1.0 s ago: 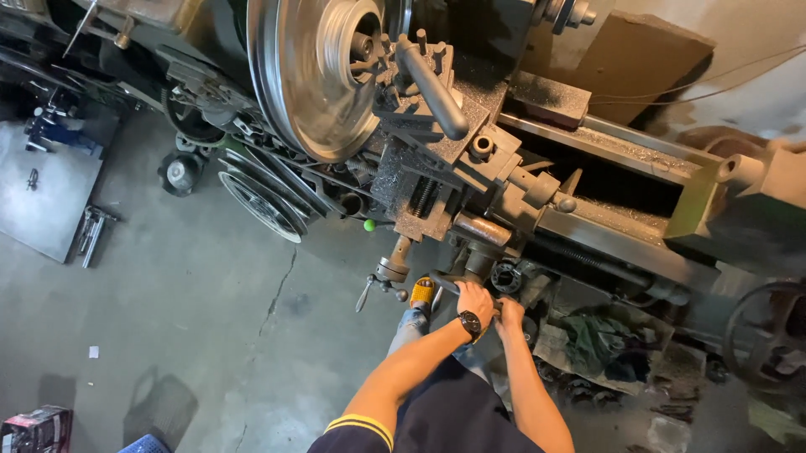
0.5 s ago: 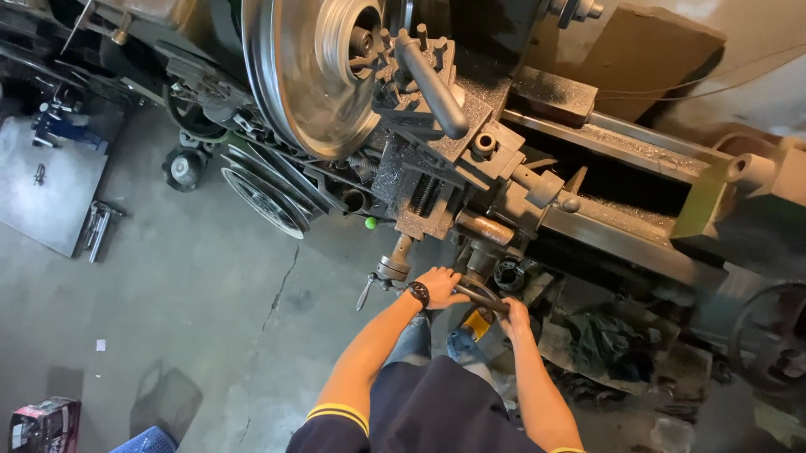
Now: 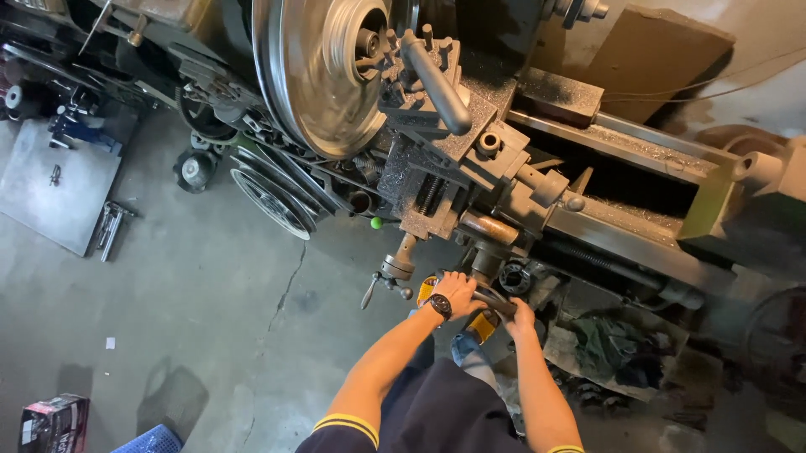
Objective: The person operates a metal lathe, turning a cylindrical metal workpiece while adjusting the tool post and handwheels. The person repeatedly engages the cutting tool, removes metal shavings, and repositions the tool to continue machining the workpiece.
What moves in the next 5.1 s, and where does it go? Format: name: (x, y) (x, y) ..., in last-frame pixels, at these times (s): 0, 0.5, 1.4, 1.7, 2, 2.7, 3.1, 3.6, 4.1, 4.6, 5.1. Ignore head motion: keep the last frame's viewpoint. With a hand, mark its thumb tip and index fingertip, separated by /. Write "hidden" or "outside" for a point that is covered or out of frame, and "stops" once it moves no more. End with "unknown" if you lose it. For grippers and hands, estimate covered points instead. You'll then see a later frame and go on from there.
left hand: (484, 307)/(469, 283) (496, 311)/(479, 289) (478, 300)/(463, 287) (483, 305)/(466, 290) (497, 307)/(482, 292) (496, 309)/(484, 293) (476, 300)/(456, 287) (485, 303)/(465, 287) (492, 311)/(473, 295) (497, 315)/(483, 297) (468, 296)/(454, 278)

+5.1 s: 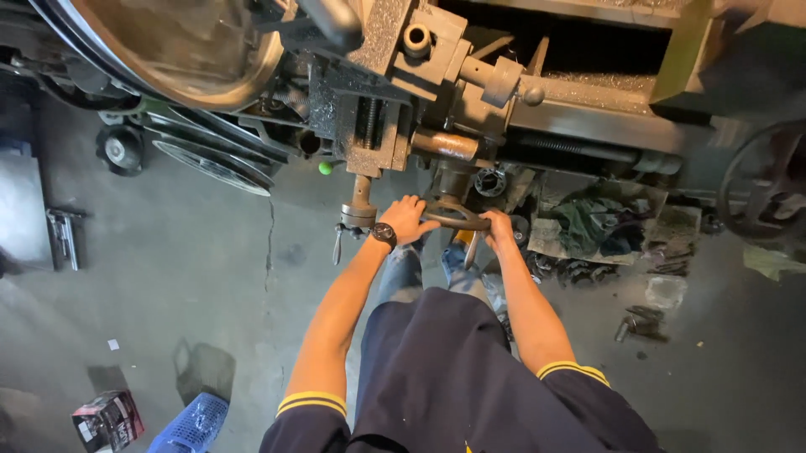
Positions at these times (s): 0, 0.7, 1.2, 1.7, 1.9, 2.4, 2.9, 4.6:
left hand: (438, 224)/(422, 208) (456, 227)/(434, 207) (468, 224)/(442, 201) (479, 227)/(455, 208) (466, 229)/(453, 216) (457, 223)/(437, 215) (469, 224)/(451, 211) (236, 267)/(251, 295)
right hand: (479, 212)/(484, 209) (483, 205)/(487, 210) (460, 204)/(483, 216) (478, 209)/(487, 211) (476, 208)/(485, 211) (472, 207)/(482, 210) (484, 213)/(487, 222) (452, 244)/(469, 244)

